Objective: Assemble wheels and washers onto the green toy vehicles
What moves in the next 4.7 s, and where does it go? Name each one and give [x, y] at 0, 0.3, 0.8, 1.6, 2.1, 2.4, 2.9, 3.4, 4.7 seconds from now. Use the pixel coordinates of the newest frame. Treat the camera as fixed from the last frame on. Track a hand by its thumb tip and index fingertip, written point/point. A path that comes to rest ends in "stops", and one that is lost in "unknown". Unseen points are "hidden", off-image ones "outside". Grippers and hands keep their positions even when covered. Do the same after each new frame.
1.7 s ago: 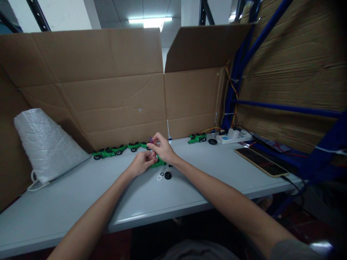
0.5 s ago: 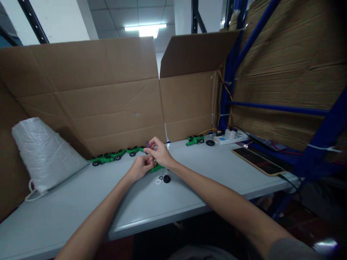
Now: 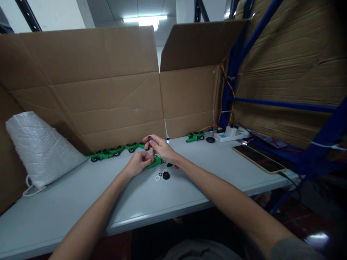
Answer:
green toy vehicle body: [155, 162] [155, 162] [156, 164] [154, 160] [151, 159] [150, 159] [149, 159] [149, 158] [143, 148]
purple-handled screwdriver: [150, 142] [148, 143] [147, 144] [159, 138] [163, 150] [173, 156] [181, 163] [181, 163] hidden
small black plastic part: [169, 165] [169, 165] [169, 165] [169, 165] [169, 165] [169, 165] [169, 165] [168, 164] [155, 149]
left hand: [155, 160]/[149, 162] [155, 160]/[149, 163] [155, 160]/[149, 163] [153, 158]/[151, 160] [146, 156]/[148, 156] [140, 155]/[144, 154] [137, 155]/[142, 154] [153, 161]/[151, 156] [147, 151]/[145, 154]
right hand: [148, 140]/[145, 142] [146, 144]/[147, 144] [143, 146]/[148, 145] [156, 139]/[155, 134] [162, 152]/[160, 151] [171, 155]/[171, 153] [175, 154]/[174, 148] [170, 170]/[169, 165] [152, 144]/[154, 148]

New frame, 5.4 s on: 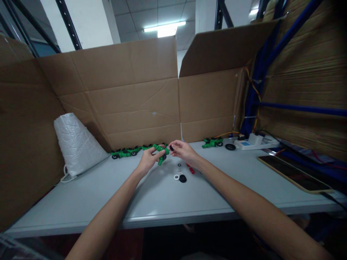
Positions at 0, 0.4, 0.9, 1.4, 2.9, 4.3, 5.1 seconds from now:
small black plastic part: [171, 149] [172, 146] [172, 147] [168, 149] [167, 152] [166, 151] [163, 152]
left hand: [165, 151]/[165, 148] [164, 150]/[167, 149] [166, 151]/[167, 152] [166, 152]/[166, 150] [164, 150]/[165, 155] [164, 149]/[161, 159] [162, 149]/[164, 155]
right hand: [171, 145]/[170, 147] [171, 144]/[171, 145] [171, 144]/[173, 143] [169, 149]/[166, 147] [169, 151]/[171, 155] [168, 151]/[171, 154] [168, 154]/[167, 155]

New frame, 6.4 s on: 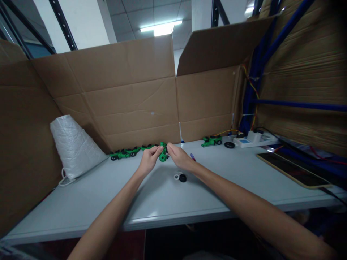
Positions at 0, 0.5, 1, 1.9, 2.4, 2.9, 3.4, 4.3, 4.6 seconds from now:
green toy vehicle body: [163, 152] [159, 154] [161, 154] [169, 161] [169, 164] [171, 167] [174, 170] [166, 167] [166, 167]
purple-handled screwdriver: [193, 157] hidden hidden hidden [194, 160] [182, 145] [168, 146] [180, 159] [180, 161]
small black plastic part: [167, 150] [161, 151] [164, 151] [168, 155] [165, 160] [167, 161] [166, 162] stops
left hand: [163, 148]/[164, 155] [163, 150]/[164, 154] [162, 148]/[165, 154] [168, 160]/[167, 154] [167, 165]/[166, 161] [169, 163]/[169, 162] [172, 166]/[172, 163] [166, 161]/[168, 159] [166, 161]/[167, 159]
right hand: [167, 148]/[169, 153] [166, 151]/[167, 154] [166, 151]/[167, 154] [170, 149]/[172, 154] [187, 151]/[192, 151] [180, 138]/[180, 138] [168, 144]/[166, 142] [181, 164]/[180, 164] [180, 169]/[180, 168]

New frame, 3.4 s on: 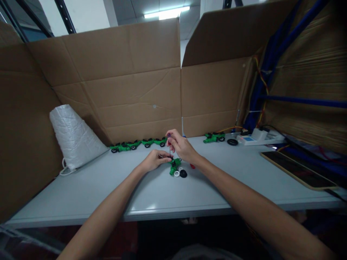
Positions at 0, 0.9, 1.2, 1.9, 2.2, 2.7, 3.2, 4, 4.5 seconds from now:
green toy vehicle body: [174, 165] [166, 161] [166, 162] [166, 161] [167, 162] [172, 162] [175, 163] [175, 162] [174, 161]
purple-handled screwdriver: [169, 140] [181, 155] [181, 156] [181, 157] hidden hidden hidden hidden [176, 141]
left hand: [173, 161]/[173, 158] [166, 156]/[168, 154] [166, 156]/[168, 154] [167, 156]/[168, 154] [167, 156]/[168, 154] [170, 158]/[168, 155] [173, 161]/[168, 159] [172, 161]/[169, 158] [170, 156]/[170, 156]
right hand: [170, 138]/[167, 137] [182, 159]/[181, 159] [181, 165]/[181, 163] [181, 166]/[181, 166] [182, 165]/[181, 166] [173, 152]/[172, 153] [169, 154]/[167, 153] [171, 154]/[168, 151] [175, 141]/[171, 138]

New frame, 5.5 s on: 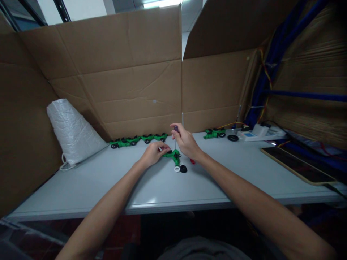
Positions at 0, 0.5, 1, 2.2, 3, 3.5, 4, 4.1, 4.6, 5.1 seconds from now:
purple-handled screwdriver: [176, 132] [171, 133] [164, 134] [167, 132] [168, 133] [167, 133] [167, 132] [167, 132] [167, 135] [163, 135]
right hand: [174, 132]/[171, 127] [169, 134]/[166, 126] [162, 135]/[159, 132] [163, 133]/[165, 133] [163, 134]/[166, 134] [162, 134]/[163, 135] [164, 131]/[166, 130] [163, 132]/[167, 130] [162, 134]/[166, 132] [160, 136]/[164, 134]

